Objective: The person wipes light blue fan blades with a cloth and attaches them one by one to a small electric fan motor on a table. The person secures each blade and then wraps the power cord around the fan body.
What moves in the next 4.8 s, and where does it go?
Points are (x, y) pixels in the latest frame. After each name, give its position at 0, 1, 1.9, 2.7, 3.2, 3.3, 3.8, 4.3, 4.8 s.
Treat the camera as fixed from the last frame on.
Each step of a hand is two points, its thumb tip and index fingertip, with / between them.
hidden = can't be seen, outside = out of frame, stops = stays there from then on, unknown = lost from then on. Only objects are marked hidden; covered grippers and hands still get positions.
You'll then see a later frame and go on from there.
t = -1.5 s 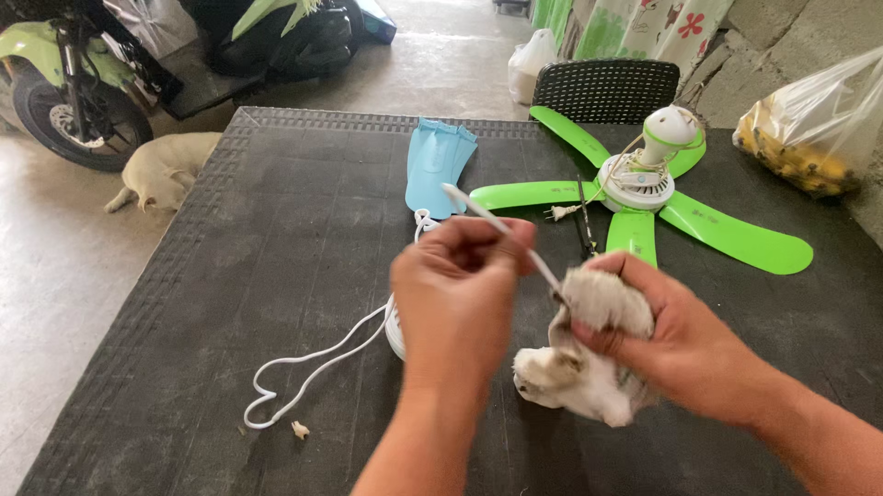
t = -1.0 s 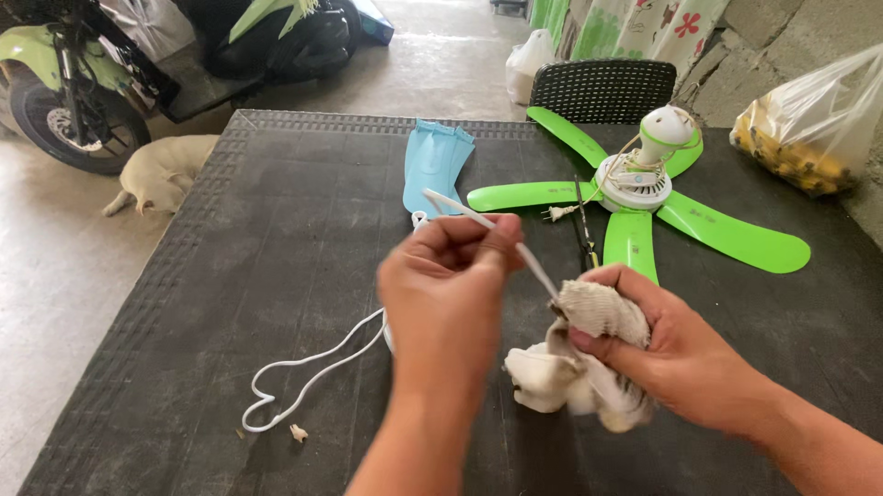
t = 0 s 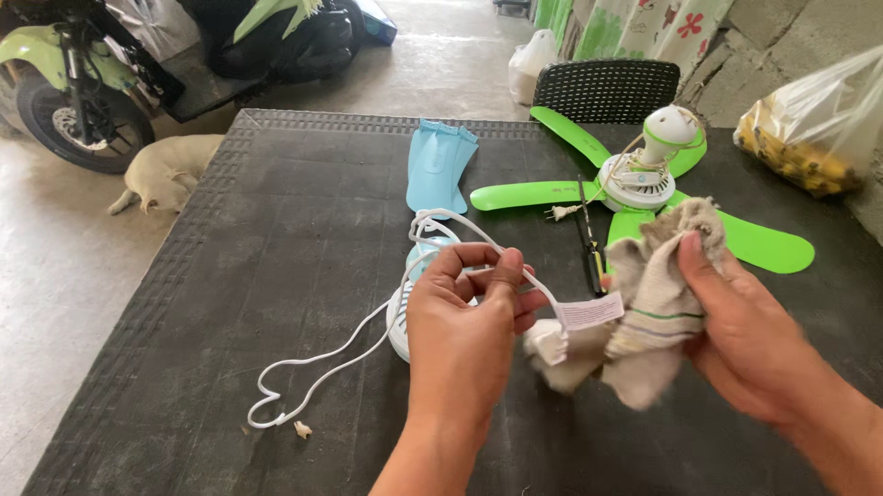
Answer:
beige cleaning cloth: (646, 303) (621, 384) (609, 331) (605, 352) (612, 326) (609, 333) (619, 342) (626, 364) (607, 369)
white power cord with plug: (497, 255) (510, 255) (480, 275) (480, 287) (482, 287) (481, 292) (481, 297) (486, 309) (481, 312)
left hand: (514, 254)/(511, 264) (525, 252)/(523, 260) (527, 270)/(510, 269) (549, 286)/(532, 297) (545, 263)/(511, 272) (554, 270)/(523, 276) (564, 274)/(533, 287) (570, 294)/(537, 304) (570, 300)/(533, 304)
right hand: (692, 241)/(645, 236) (607, 333)/(582, 317) (659, 238)/(585, 243) (595, 304)/(580, 279) (631, 257)/(592, 255) (606, 271)/(581, 261) (606, 269)/(590, 251) (624, 278)/(599, 296) (614, 294)/(592, 304)

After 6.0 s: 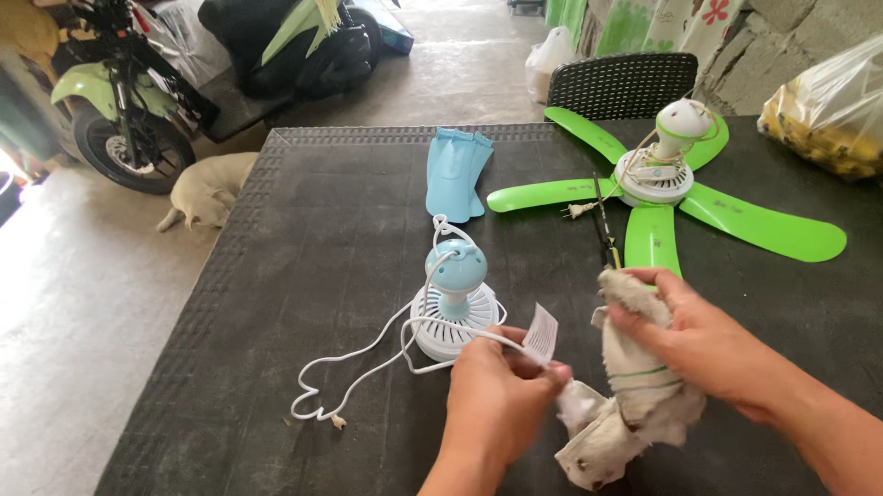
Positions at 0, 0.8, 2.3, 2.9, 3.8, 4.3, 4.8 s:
beige cleaning cloth: (635, 386) (575, 367) (575, 379) (565, 375) (556, 345) (625, 203) (546, 242)
white power cord with plug: (483, 335) (510, 296) (383, 413) stops
light blue fan blade: (455, 175) (455, 175) (443, 159) (415, 212) (443, 160) (511, 237) (527, 262)
light blue fan blade: hidden hidden (478, 152) (439, 210) (422, 225) stops
left hand: (565, 371)/(525, 342) (612, 397)/(549, 423) (416, 209)/(415, 205) (394, 249)/(397, 246) (419, 217)/(421, 208) (480, 278)/(481, 263) (494, 300)/(498, 270)
right hand: (609, 309)/(607, 282) (534, 335)/(539, 288) (530, 343)/(530, 296) (524, 345)/(526, 298) (591, 399)/(550, 357) (658, 166)/(641, 169) (549, 257)/(563, 218)

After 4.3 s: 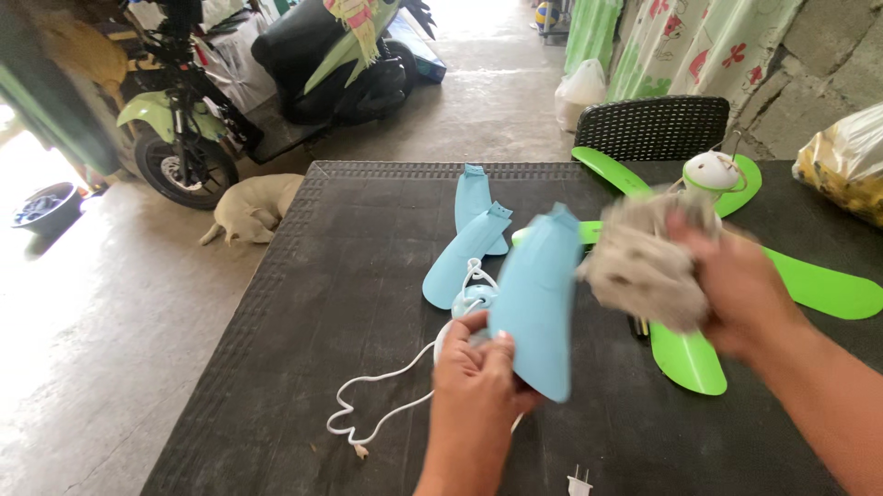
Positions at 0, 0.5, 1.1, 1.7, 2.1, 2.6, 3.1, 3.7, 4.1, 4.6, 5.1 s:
beige cleaning cloth: (648, 259) (550, 351) (533, 373) hidden (401, 363) (225, 406) (136, 438) outside outside outside outside
light blue fan blade: (538, 300) (555, 323) (566, 308) (474, 359) (488, 349) (466, 358) (508, 397) (509, 350) (555, 395) (466, 479) (503, 433)
left hand: (505, 334)/(506, 317) (520, 359)/(523, 325) (477, 359)/(487, 329) (452, 298)/(504, 308) (447, 352)/(485, 330) (431, 360)/(465, 335) (494, 365)/(508, 352) (458, 317)/(505, 329) (446, 362)/(488, 374) (446, 406)/(484, 437) (452, 380)/(497, 368)
right hand: (683, 227)/(665, 227) (573, 316)/(588, 278) (673, 246)/(619, 255) (502, 392)/(502, 347) (571, 312)/(572, 285) (546, 354)/(533, 300) (549, 384)/(541, 328) (584, 384)/(577, 318) (491, 486)/(476, 418) outside/(546, 458) (581, 474)/(585, 441)

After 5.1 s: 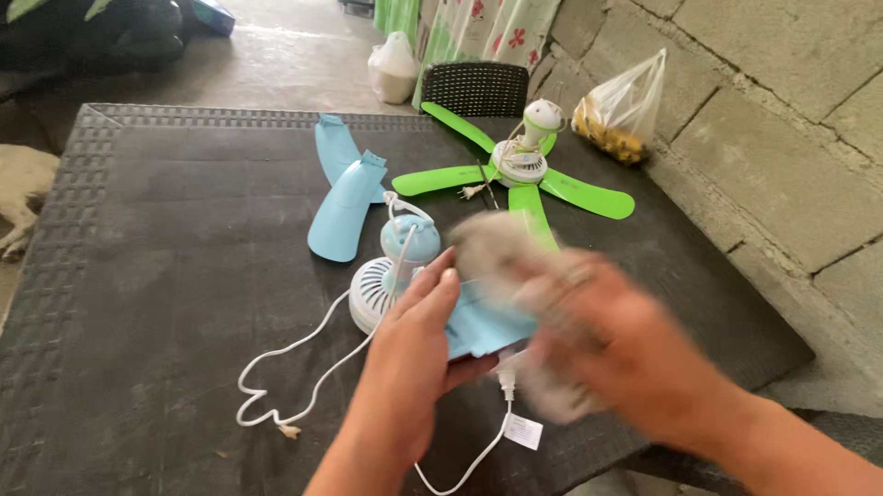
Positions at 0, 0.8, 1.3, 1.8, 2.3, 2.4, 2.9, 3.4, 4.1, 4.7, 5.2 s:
beige cleaning cloth: (517, 282) (614, 196) (588, 220) (596, 269) (603, 291) stops
blue and white fan motor: (397, 273) (397, 273) (397, 273) (397, 273) (397, 273) (397, 273) (397, 273) (400, 275) (400, 281) (362, 266) (367, 281)
white power cord with plug: (483, 462) (483, 462) (483, 462) (483, 462) (483, 462) (483, 462) (483, 462) (483, 462) (507, 306) (500, 282) (486, 256)
light blue fan blade: (486, 320) (552, 285) (590, 304) (576, 335) (571, 343) (585, 350) (621, 349) (526, 396) (529, 411) (545, 359) (553, 331)
left hand: (448, 273)/(474, 263) (526, 284)/(537, 320) (563, 287)/(570, 301) (535, 314)/(537, 337) (517, 289)/(512, 349) (551, 288)/(536, 343) (451, 331)/(425, 326) (418, 318)/(373, 281) (441, 279)/(407, 247) (380, 226)/(381, 241) (387, 239)/(381, 251)
right hand: (570, 317)/(564, 295) (578, 190)/(567, 184) (574, 227)/(561, 231) (579, 284)/(573, 276) (601, 300)/(591, 271) (596, 321)/(572, 284) (577, 319)/(557, 318) (480, 342)/(462, 365) (478, 378)/(458, 375) (492, 323)/(486, 315) (510, 274)/(500, 274)

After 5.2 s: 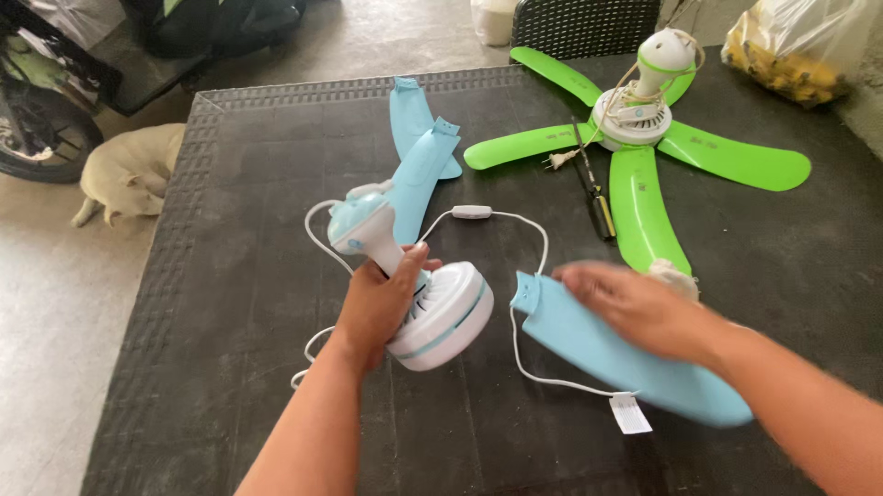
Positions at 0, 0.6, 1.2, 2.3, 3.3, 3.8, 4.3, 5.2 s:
blue and white fan motor: (410, 285) (424, 291) (423, 281) (429, 284) (441, 318) (446, 319) (437, 303) (436, 300)
light blue fan blade: (621, 351) (636, 425) (615, 404) (605, 408) (603, 437) (595, 431) (601, 420) (600, 411)
left hand: (419, 248)/(421, 255) (432, 256)/(431, 263) (437, 248)/(437, 257) (450, 255)/(446, 266) (480, 323)/(459, 310) (480, 323)/(462, 307) (490, 313)/(452, 293) (487, 308)/(451, 300)
right hand: (566, 282)/(560, 277) (546, 346)/(525, 340) (510, 321)/(517, 336) (510, 334)/(532, 334) (507, 361)/(519, 379) (510, 373)/(512, 388) (500, 353)/(508, 372) (498, 344)/(501, 360)

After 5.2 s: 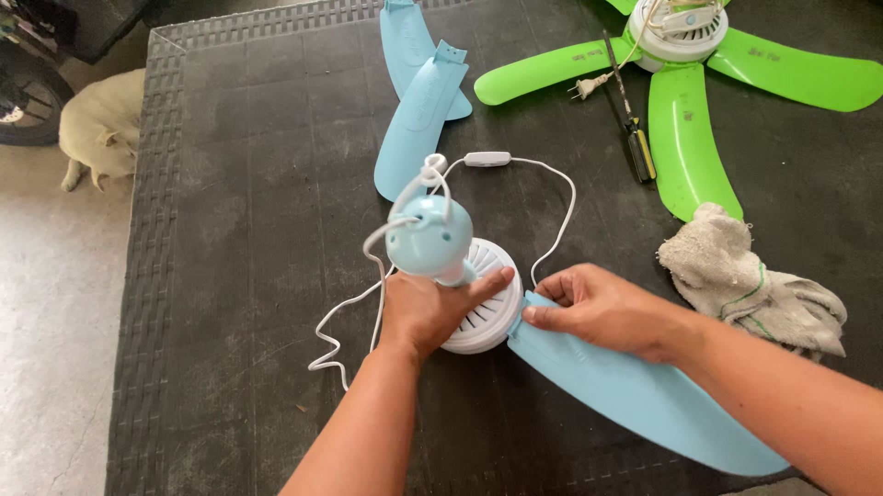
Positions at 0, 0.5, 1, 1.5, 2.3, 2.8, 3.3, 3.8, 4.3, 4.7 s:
beige cleaning cloth: (745, 282) (745, 282) (745, 282) (745, 282) (745, 282) (745, 282) (745, 282) (725, 292) (664, 277) (679, 243)
blue and white fan motor: (451, 273) (456, 281) (447, 289) (433, 283) (400, 272) stops
white power cord with plug: (570, 209) (570, 209) (570, 209) (561, 247) (604, 375) stops
light blue fan blade: (642, 390) (636, 400) (587, 403) (527, 417) (465, 372) stops
light blue fan blade: (418, 121) (418, 121) (418, 121) (418, 121) (416, 131) (434, 139) (589, 301) (638, 314) (644, 346) (702, 432)
left hand: (511, 279)/(466, 265) (513, 288)/(474, 261) (487, 296)/(422, 256) (479, 286)/(404, 258) (499, 358)/(404, 319) (553, 319)/(515, 306) (539, 306)/(560, 303) (519, 291)/(562, 304) (540, 293)/(532, 257) (525, 317)/(538, 274)
right hand: (524, 317)/(526, 332) (520, 328)/(522, 343) (501, 336)/(505, 347) (532, 335)/(529, 325) (430, 162)/(425, 148) (468, 142)/(471, 142) (654, 305)/(683, 240) (734, 320)/(754, 283) (658, 276)/(672, 232) (673, 210)/(656, 166)

